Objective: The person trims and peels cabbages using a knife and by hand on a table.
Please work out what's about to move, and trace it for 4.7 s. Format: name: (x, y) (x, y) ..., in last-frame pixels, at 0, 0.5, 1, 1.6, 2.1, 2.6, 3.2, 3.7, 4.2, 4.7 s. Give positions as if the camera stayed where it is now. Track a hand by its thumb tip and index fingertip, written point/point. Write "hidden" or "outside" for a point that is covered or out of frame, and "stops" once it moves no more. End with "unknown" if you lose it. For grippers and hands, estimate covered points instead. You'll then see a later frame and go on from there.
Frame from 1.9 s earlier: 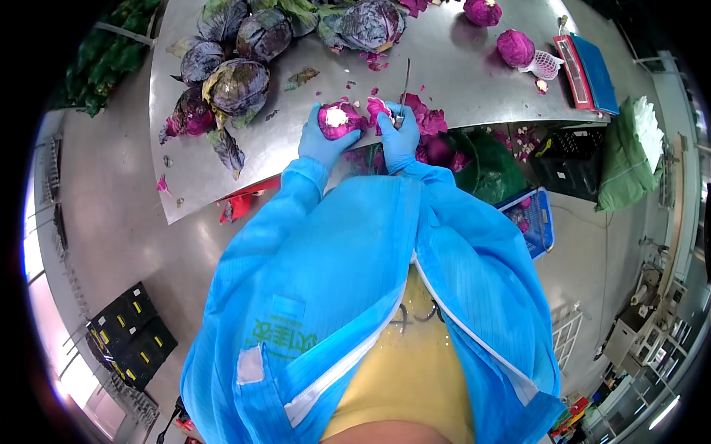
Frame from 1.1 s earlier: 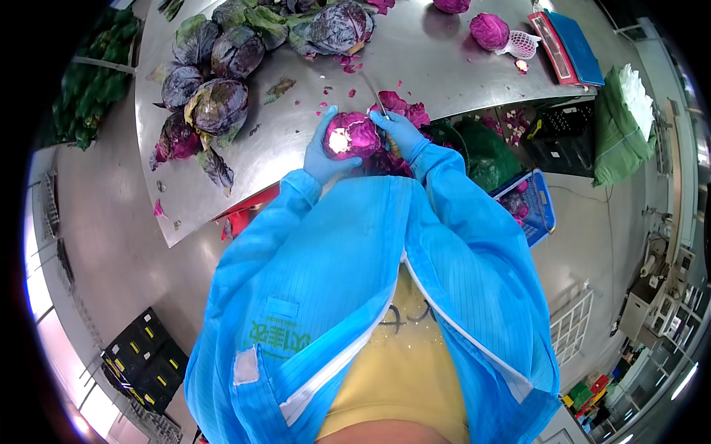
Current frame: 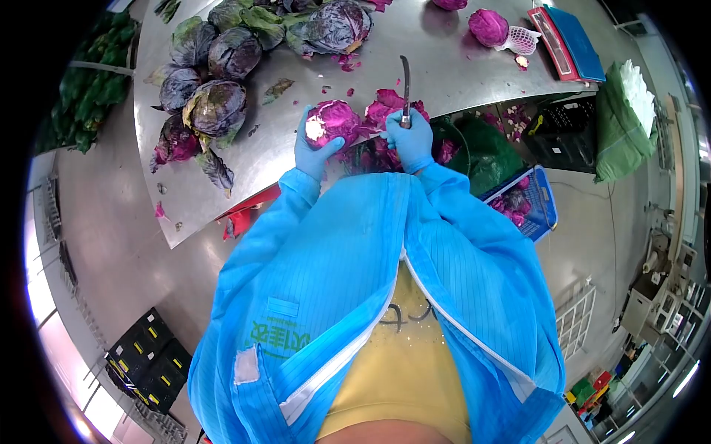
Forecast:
peeled purple cabbage: (332, 125) (344, 126) (338, 129) (346, 130) (346, 127) (347, 128) (343, 132) (350, 140) (353, 141) (341, 142)
knife: (407, 94) (410, 111) (415, 115) (393, 101) (403, 112) (391, 123) (375, 120) (397, 114) (399, 130) (417, 93)
left hand: (346, 143)/(316, 109) (337, 125)/(335, 120) (320, 122)/(335, 122) (307, 120)/(354, 118) (316, 125)/(346, 118) (321, 126)/(350, 117) (325, 123)/(342, 116) (333, 128)/(356, 128) (350, 133)/(350, 120) (297, 127)/(355, 122)
right hand: (389, 120)/(391, 121) (390, 113)/(406, 106) (400, 113)/(406, 112) (377, 127)/(381, 119) (381, 117)/(399, 98) (375, 132)/(380, 110) (371, 139)/(374, 112) (380, 127)/(393, 109) (386, 129)/(392, 126) (412, 110)/(423, 103)

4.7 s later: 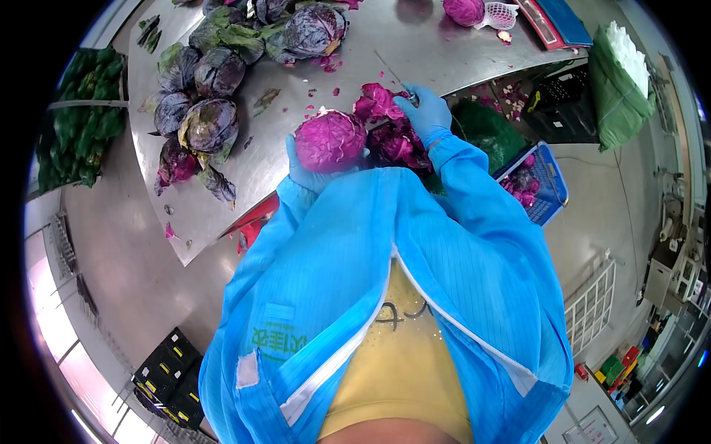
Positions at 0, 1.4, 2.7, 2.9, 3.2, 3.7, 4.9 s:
peeled purple cabbage: (330, 141) (332, 131) (335, 128) (335, 127) (332, 127) (347, 144) (344, 148)
knife: (399, 82) (385, 87) (354, 101) (374, 119) (418, 98) (401, 95) (395, 71)
left hand: (285, 132)/(341, 119) (299, 124)/(335, 106) (304, 113)/(348, 107) (302, 116)/(347, 108) (298, 117)/(352, 110) (311, 121)/(361, 119) (312, 123)/(357, 122)
right hand: (397, 99)/(407, 90) (366, 126)/(372, 119) (353, 135)/(354, 108) (355, 131)/(359, 118) (392, 108)/(402, 94) (380, 100)/(381, 92) (385, 97)/(390, 98)

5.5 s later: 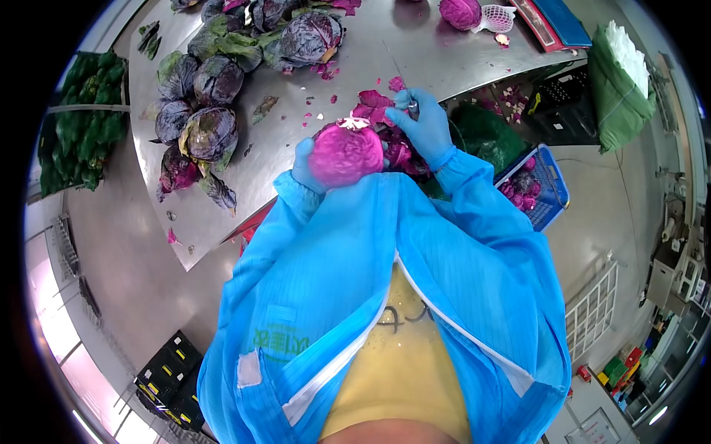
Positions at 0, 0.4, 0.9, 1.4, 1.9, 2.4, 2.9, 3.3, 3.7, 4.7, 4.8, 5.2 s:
peeled purple cabbage: (345, 153) (350, 146) (351, 143) (347, 156) (347, 142) (347, 143) (369, 150) (392, 144) (442, 128) (412, 32) (406, 20) (408, 2)
knife: (411, 102) (363, 124) (356, 135) (426, 102) (366, 108) (413, 108) (372, 118) (436, 119) (485, 98) (507, 137) (504, 152) (502, 131)
pile of purple leaf scraps: (373, 108) (373, 108) (373, 108) (373, 108) (373, 108) (373, 108) (373, 108) (373, 108) (373, 108) (373, 108) (373, 108) (393, 120)
left hand: (308, 136)/(358, 128) (344, 161)/(345, 117) (366, 169)/(341, 109) (363, 183)/(331, 122) (368, 166)/(323, 116) (368, 168)/(327, 113) (385, 176)/(360, 122) (400, 168)/(382, 116) (442, 158)/(438, 91) (429, 21)/(399, 22) (421, 3)/(395, 16) (415, 86)/(400, 63)
right hand: (392, 108)/(401, 101) (387, 144)/(397, 138) (381, 152)/(396, 143) (437, 125)/(449, 125) (357, 154)/(373, 118) (386, 121)/(391, 104) (385, 151)/(388, 122) (418, 123)/(428, 116) (469, 111)/(471, 107) (491, 151)/(491, 147) (491, 156)/(491, 153) (486, 144)/(485, 142)

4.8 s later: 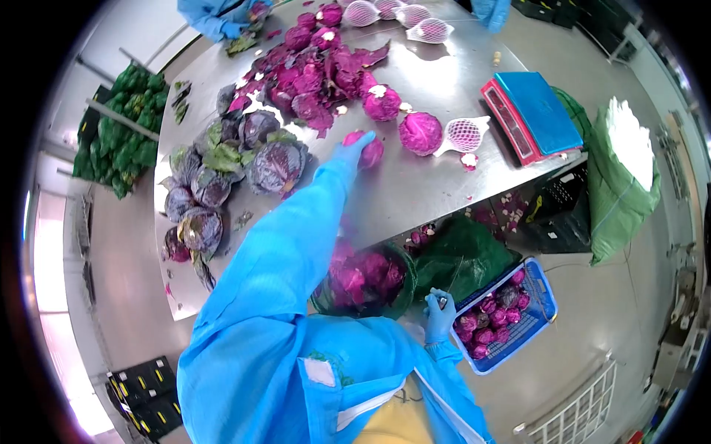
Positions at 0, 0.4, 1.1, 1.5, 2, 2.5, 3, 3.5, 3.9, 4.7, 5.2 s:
peeled purple cabbage: (363, 149) (366, 131) stops
knife: (447, 291) (444, 271) (358, 260) (290, 256) (255, 246) (297, 229) (287, 232) (353, 241) (408, 278) (290, 275) (289, 267)
dark cabbage with outer leaves: (201, 230) (201, 230) (201, 230) (205, 226) (212, 235) (280, 260) (274, 262) (283, 260) (271, 262) stops
pile of purple leaf scraps: (342, 246) (340, 253) (316, 285) hidden hidden hidden hidden hidden hidden hidden hidden
green-purple outer leaf: hidden hidden hidden hidden hidden hidden hidden (324, 230) (392, 259) (350, 276) (350, 276)
wilted yellow leaves: hidden hidden hidden (194, 225) (207, 237) (262, 248) (275, 221) (251, 225) stops
left hand: (372, 133)/(357, 142) (358, 225)/(350, 199) (226, 254)/(210, 247) (192, 224)/(205, 221) (211, 244)/(209, 234) (268, 262)/(274, 248) (267, 265)/(289, 224) (261, 270)/(284, 233) (252, 265)/(272, 234) (264, 262)/(272, 231) (261, 263)/(269, 234)
right hand: (430, 295)/(434, 291) (424, 285)/(425, 281) (337, 281)/(344, 269) (278, 283)/(284, 272) (245, 249)/(251, 231) (288, 246)/(293, 240) (277, 250)/(294, 232) (325, 247)/(329, 249) (379, 280)/(389, 285) (284, 288)/(299, 285) (289, 285)/(300, 281)

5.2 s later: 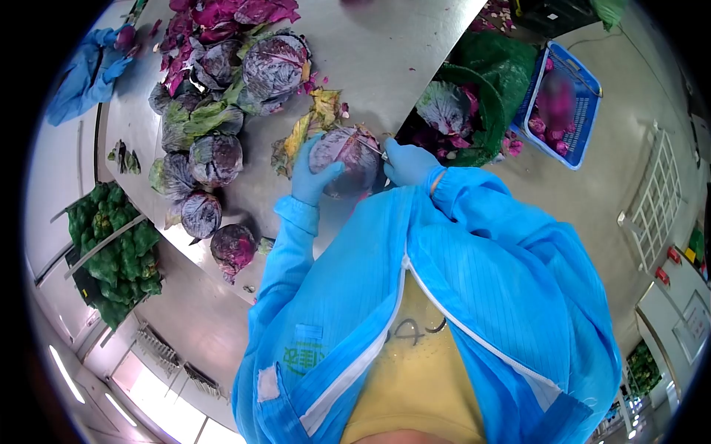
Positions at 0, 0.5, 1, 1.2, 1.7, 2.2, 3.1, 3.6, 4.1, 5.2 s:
knife: (372, 148) (371, 139) (385, 123) (393, 84) (456, 101) (400, 124) (384, 146) (383, 137) (384, 128) (383, 123)
dark cabbage with outer leaves: (345, 162) (345, 158) (348, 159) (361, 135) (363, 131) (362, 131) (365, 134) (365, 133) (369, 133) (375, 112)
cabbage stem end with leaf: hidden hidden (365, 104) (373, 74) (435, 108) (444, 106) stops
left hand: (341, 166)/(323, 135) (338, 162)/(321, 136) (346, 169)/(321, 135) (371, 160)/(331, 111) (374, 160)/(338, 103) (373, 157)/(339, 103) (380, 160)/(335, 109) (383, 161)/(337, 110) (384, 166)/(342, 112) (392, 138)/(346, 89)
right hand: (388, 165)/(395, 154) (389, 157)/(392, 144) (383, 146)/(383, 143) (396, 123)/(386, 103) (441, 118)/(457, 104) (385, 129)/(392, 102) (393, 166)/(405, 155) (397, 155)/(404, 144) (406, 137)/(410, 130) (398, 149)/(409, 134)

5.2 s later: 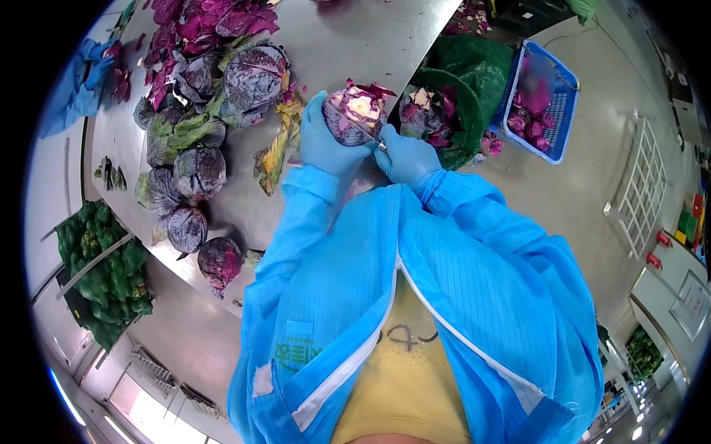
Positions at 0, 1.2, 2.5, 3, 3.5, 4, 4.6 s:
knife: (361, 128) (390, 121) (369, 129) (380, 121) (376, 114) (353, 136) (359, 129)
dark cabbage with outer leaves: (353, 117) (364, 122) (356, 124) (355, 121) (354, 127) (344, 132) (352, 128)
left hand: (371, 141)/(324, 96) (372, 149)/(337, 96) (370, 149)/(329, 97) (370, 145)/(326, 97) (364, 153)/(323, 102) (361, 158)/(317, 109) (367, 153)/(324, 104)
right hand: (378, 152)/(388, 137) (400, 134)/(406, 129) (391, 151)/(396, 139) (394, 129)/(397, 117) (385, 134)/(397, 125) (374, 159)/(380, 144) (383, 155)/(388, 136)

